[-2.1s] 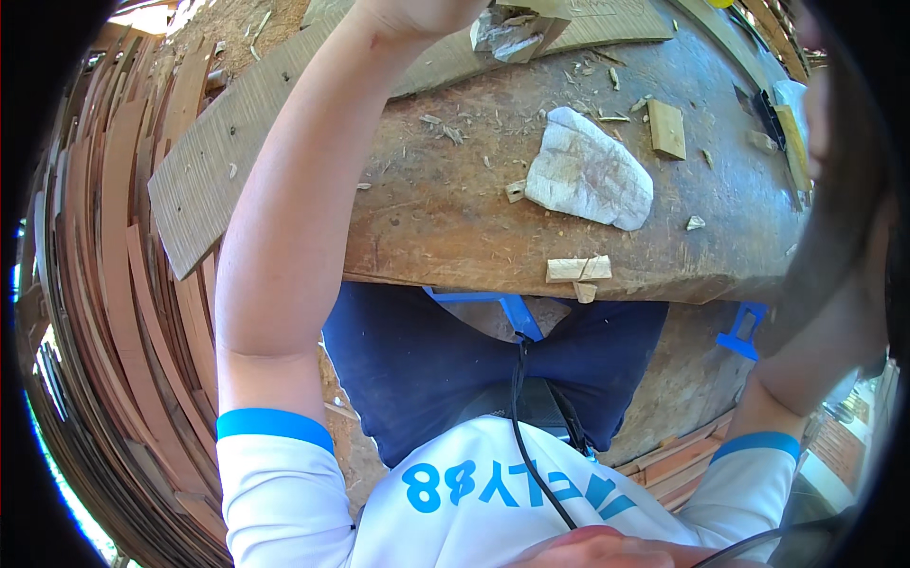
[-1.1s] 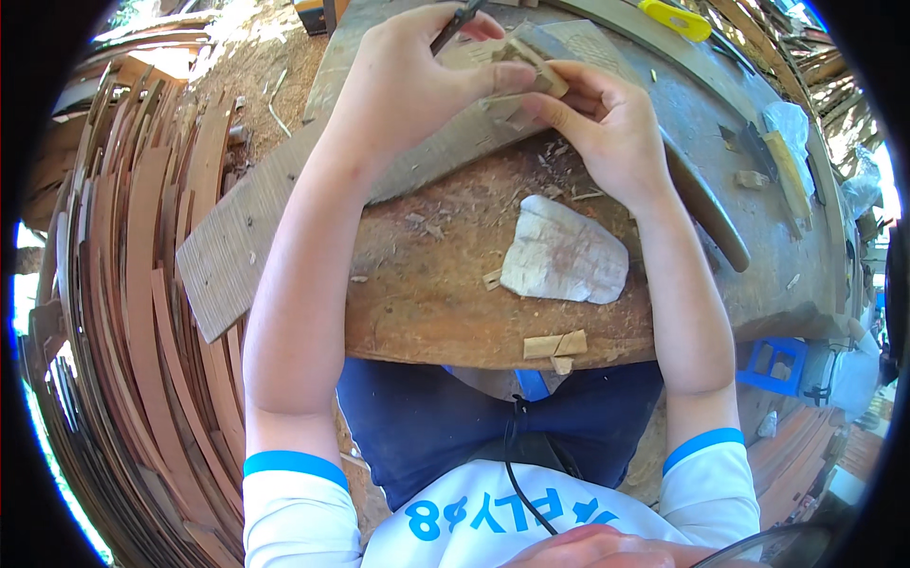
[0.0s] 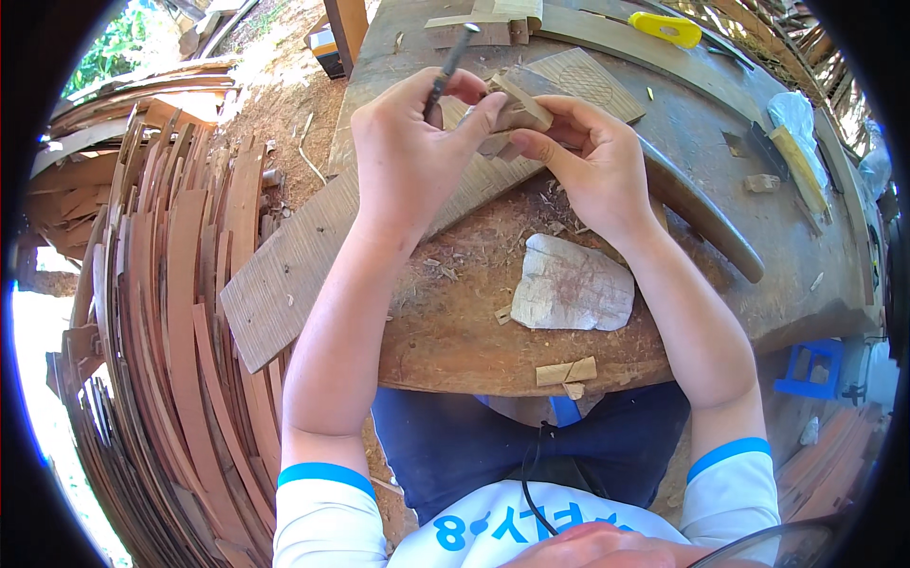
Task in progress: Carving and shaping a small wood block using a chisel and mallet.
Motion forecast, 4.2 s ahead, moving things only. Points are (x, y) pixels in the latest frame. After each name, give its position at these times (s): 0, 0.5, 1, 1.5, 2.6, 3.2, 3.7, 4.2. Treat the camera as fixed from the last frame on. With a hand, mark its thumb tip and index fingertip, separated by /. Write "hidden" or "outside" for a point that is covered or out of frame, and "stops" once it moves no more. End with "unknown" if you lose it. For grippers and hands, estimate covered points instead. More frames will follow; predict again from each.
long wooden mallet: (665, 175) (665, 175) (665, 175) (665, 175) hidden (632, 283) (663, 270) (710, 243)
flat metal chisel: (444, 77) (401, 64) (392, 112) hidden (473, 162) (434, 151) (406, 133) (380, 117)
small carved wood block: (512, 111) (506, 112) (502, 143) (486, 164) (492, 172) stops
left hand: (488, 102)/(470, 96) (454, 56)/(452, 76) (286, 62)/(388, 134) (277, 86)/(400, 150) (471, 162)/(468, 198) (468, 152)/(479, 159) (451, 142)/(471, 154) (412, 122)/(402, 146)
right hand: (519, 139)/(526, 107) (529, 124)/(525, 99) (520, 155)/(492, 113) (520, 165)/(485, 127) (595, 99)/(614, 48) (535, 177)/(641, 76) (561, 290)/(628, 159) (627, 260)/(703, 165)

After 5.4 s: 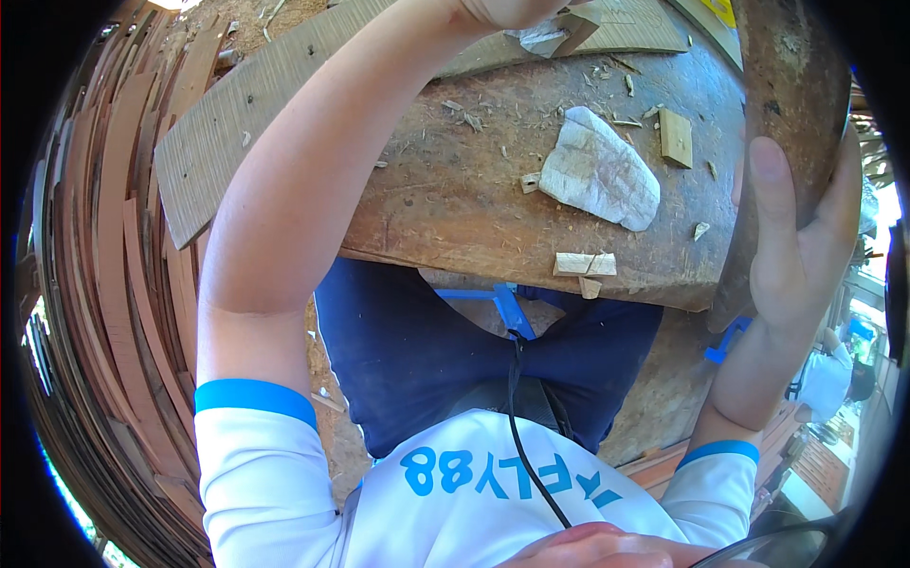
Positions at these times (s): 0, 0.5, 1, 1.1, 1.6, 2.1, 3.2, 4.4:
long wooden mallet: (793, 121) (805, 150) (691, 69) (684, 65) (719, 136) stops
flat metal chisel: hidden hidden hidden hidden outside (569, 1) (593, 4) (582, 10)
small carved wood block: (555, 33) (555, 33) (547, 21) (556, 24) (535, 19) (581, 16) (559, 11) (576, 28)
left hand: outside outside outside (573, 2)/outside outside unknown
right hand: (751, 143)/(790, 89) (760, 176)/(784, 117) (657, 36)/(694, 25) (656, 41)/(691, 25) (568, 22)/outside (654, 48)/outside outside outside

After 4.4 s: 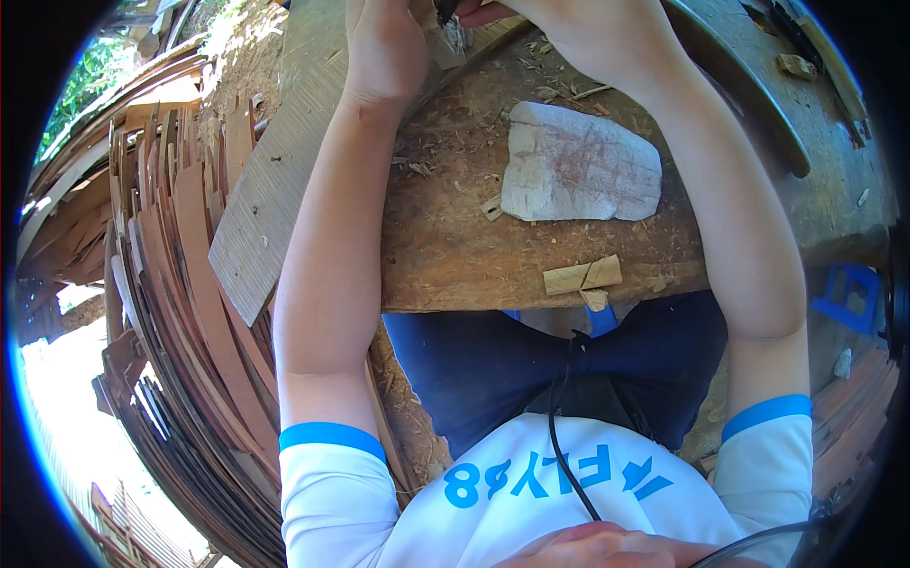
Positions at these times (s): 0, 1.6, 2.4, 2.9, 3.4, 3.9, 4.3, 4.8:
long wooden mallet: (718, 60) (718, 60) (718, 60) (718, 60) (718, 60) (764, 61) (821, 72) hidden
flat metal chisel: (449, 7) hidden outside outside outside outside outside outside
small carved wood block: (444, 35) (466, 31) (474, 22) (470, 28) (468, 45) stops
left hand: outside outside outside outside outside outside (510, 5)/outside outside

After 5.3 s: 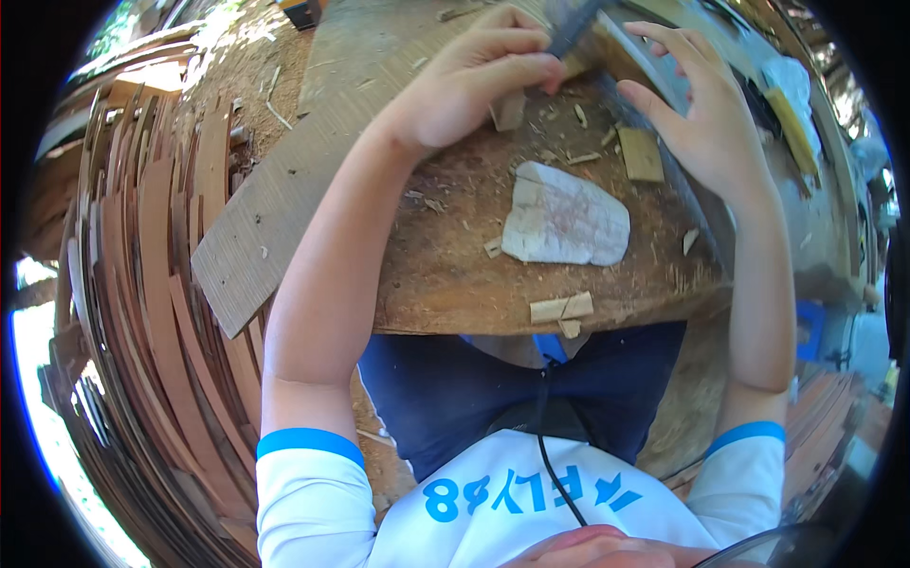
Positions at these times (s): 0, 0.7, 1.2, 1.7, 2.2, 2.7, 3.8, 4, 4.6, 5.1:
long wooden mallet: (654, 99) (683, 137) stops
flat metal chisel: (569, 28) (606, 5) (589, 30) (587, 31) (579, 42) (542, 65) (533, 94) (536, 86) (591, 28) (716, 201)
small carved wood block: (508, 106) (508, 106) (445, 98) (453, 82) (471, 70) (474, 91) (486, 121) (478, 117) (568, 139) (589, 158)
left hand: (553, 75)/(557, 88) (497, 84)/(523, 18) (438, 79)/(465, 31) (452, 117)/(467, 54) (497, 102)/(497, 45) (524, 42)/(507, 37) (520, 79)/(494, 75) (503, 94)/(484, 77) (565, 117)/(549, 96) (572, 186)/(578, 130)
right hand: (636, 85)/(643, 34) outside outside/(579, 13) outside/(592, 14) outside/(589, 17) (621, 26)/(593, 42) (519, 63)/(532, 73) (541, 38)/(550, 56) outside (754, 209)/(734, 199)

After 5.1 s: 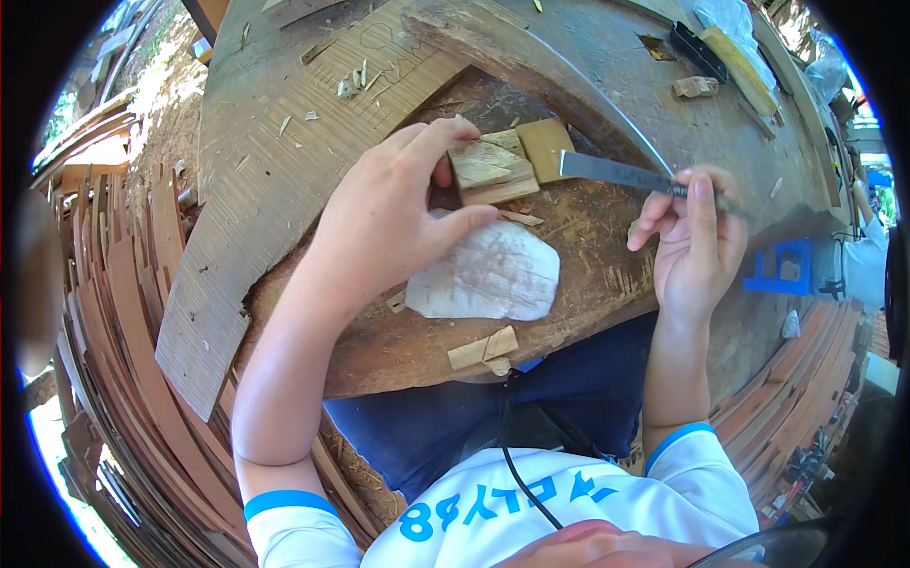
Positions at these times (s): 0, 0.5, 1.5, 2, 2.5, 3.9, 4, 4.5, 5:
long wooden mallet: (576, 97) (576, 97) (576, 97) (576, 97) (588, 101) (633, 332) (629, 385) (610, 362) (624, 352)
flat metal chisel: (654, 182) (667, 244) (663, 218) (640, 165) (608, 162) (602, 245) (601, 251) (600, 261) (595, 255)
small carved wood block: (492, 168) (558, 222) (592, 221) (629, 225) stops
left hand: (477, 206)/(473, 139) (516, 264)/(535, 187) (585, 273)/(556, 215) (612, 208)/(631, 161) (596, 184)/(613, 162) (580, 236)/(619, 210) (570, 236)/(616, 211) (563, 247)/(608, 211) (565, 234)/(609, 215)
right hand: (704, 182)/(677, 174) (684, 257)/(679, 242) (659, 211)/(659, 223) (625, 174)/(627, 167) (637, 182)/(645, 153) (633, 414)/(664, 355) (629, 423)/(655, 380) (616, 403)/(637, 373) (625, 396)/(646, 376)

